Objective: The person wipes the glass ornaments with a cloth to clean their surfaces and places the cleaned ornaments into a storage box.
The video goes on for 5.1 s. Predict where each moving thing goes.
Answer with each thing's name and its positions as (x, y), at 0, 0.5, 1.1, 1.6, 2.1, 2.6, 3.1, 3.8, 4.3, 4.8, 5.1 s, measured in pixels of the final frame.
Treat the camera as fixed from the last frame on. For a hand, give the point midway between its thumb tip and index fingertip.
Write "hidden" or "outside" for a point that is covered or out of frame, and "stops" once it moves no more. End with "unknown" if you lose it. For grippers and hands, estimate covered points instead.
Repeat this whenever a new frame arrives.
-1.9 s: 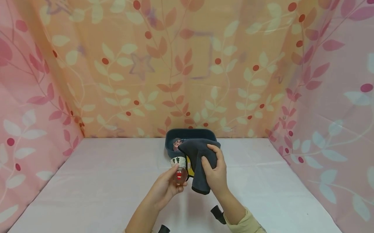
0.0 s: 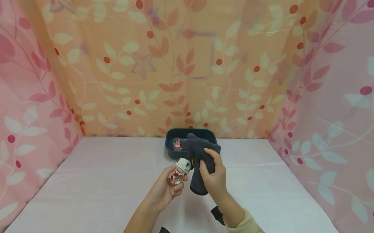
gray and yellow cloth: (200, 157) (188, 163) (191, 166) (196, 165) (196, 160) (191, 166) (195, 165) (202, 158) (191, 163) (194, 163) (196, 166)
right hand: (201, 157) (184, 169) (191, 161) (201, 155) (197, 163) (189, 163) (196, 156) (205, 159) (190, 168) (198, 158) (200, 157)

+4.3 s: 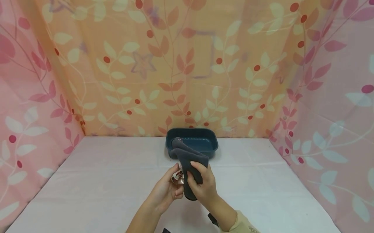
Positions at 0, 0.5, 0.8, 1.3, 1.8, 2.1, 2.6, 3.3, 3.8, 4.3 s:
gray and yellow cloth: (191, 162) (194, 162) (196, 166) (204, 161) (190, 165) (192, 165) (195, 164) (202, 164) (192, 166) (200, 156)
right hand: (190, 167) (198, 157) (200, 157) (210, 154) (188, 169) (191, 165) (199, 159) (203, 162) (193, 164) (205, 153)

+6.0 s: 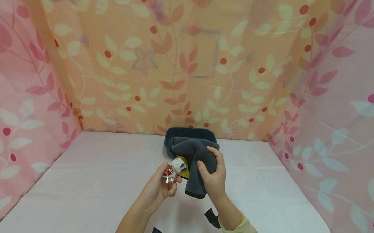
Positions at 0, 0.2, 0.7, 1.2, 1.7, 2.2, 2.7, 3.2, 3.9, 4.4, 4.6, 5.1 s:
gray and yellow cloth: (197, 159) (192, 162) (188, 166) (192, 163) (188, 166) (189, 165) (185, 166) (188, 167) (184, 167) (188, 165) (192, 165) (188, 166)
snow globe with white base: (174, 170) (174, 170) (173, 175) (175, 172) (172, 173) (173, 174) (173, 180) (175, 182) (175, 182) (175, 178) stops
left hand: (172, 165) (172, 166) (174, 170) (173, 168) (169, 167) (172, 170) (175, 177) (176, 180) (176, 178) (175, 175) (175, 171) (173, 170)
right hand: (201, 155) (192, 160) (186, 164) (196, 158) (189, 166) (190, 161) (184, 165) (187, 162) (184, 165) (187, 161) (192, 158) (186, 160)

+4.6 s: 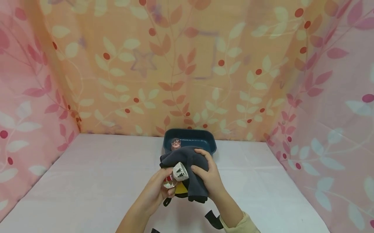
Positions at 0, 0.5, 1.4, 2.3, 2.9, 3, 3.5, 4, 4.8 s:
gray and yellow cloth: (192, 166) (187, 167) (192, 163) (191, 164) (208, 164) (212, 163) (224, 166) (225, 170) (227, 171)
snow globe with white base: (175, 176) (175, 179) (172, 172) (177, 172) (180, 164) (178, 162) (182, 146) (188, 144) (191, 146)
left hand: (175, 172) (173, 171) (166, 163) (174, 165) (178, 161) (177, 159) (181, 139) (188, 140) (190, 145)
right hand: (191, 159) (186, 160) (196, 156) (194, 160) (216, 154) (222, 153) (236, 155) (236, 157) (238, 158)

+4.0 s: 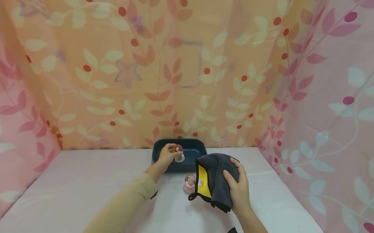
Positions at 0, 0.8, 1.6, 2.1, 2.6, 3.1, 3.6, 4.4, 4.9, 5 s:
gray and yellow cloth: (217, 179) (219, 180) (218, 181) (221, 181) (221, 181) (223, 182) (222, 182) (222, 181) (225, 181) (225, 181)
snow globe with pink base: (189, 184) (189, 184) (189, 184) (189, 184) (189, 184) (189, 184) (189, 184) (189, 182) (184, 178) (183, 177)
left hand: (178, 149) (180, 154) (176, 152) (173, 164) (175, 178) (179, 185) (186, 184) (189, 187) (183, 181) (182, 180)
right hand: (227, 165) (229, 166) (229, 166) (234, 166) (235, 166) (236, 167) stops

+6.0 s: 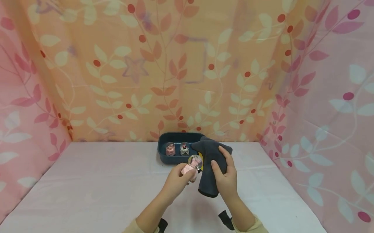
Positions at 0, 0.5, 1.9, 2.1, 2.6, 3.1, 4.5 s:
gray and yellow cloth: (210, 163) (196, 166) (198, 174) (202, 168) (191, 162) (192, 167) (195, 164)
snow globe with pink base: (192, 166) (188, 174) (175, 167) (173, 168) (186, 178) (189, 182) (192, 174)
left hand: (194, 171) (193, 174) (175, 170) (175, 171) (187, 179) (190, 183) (191, 177)
right hand: (215, 155) (195, 164) (204, 158) (210, 155) (192, 167) (192, 167) (203, 156)

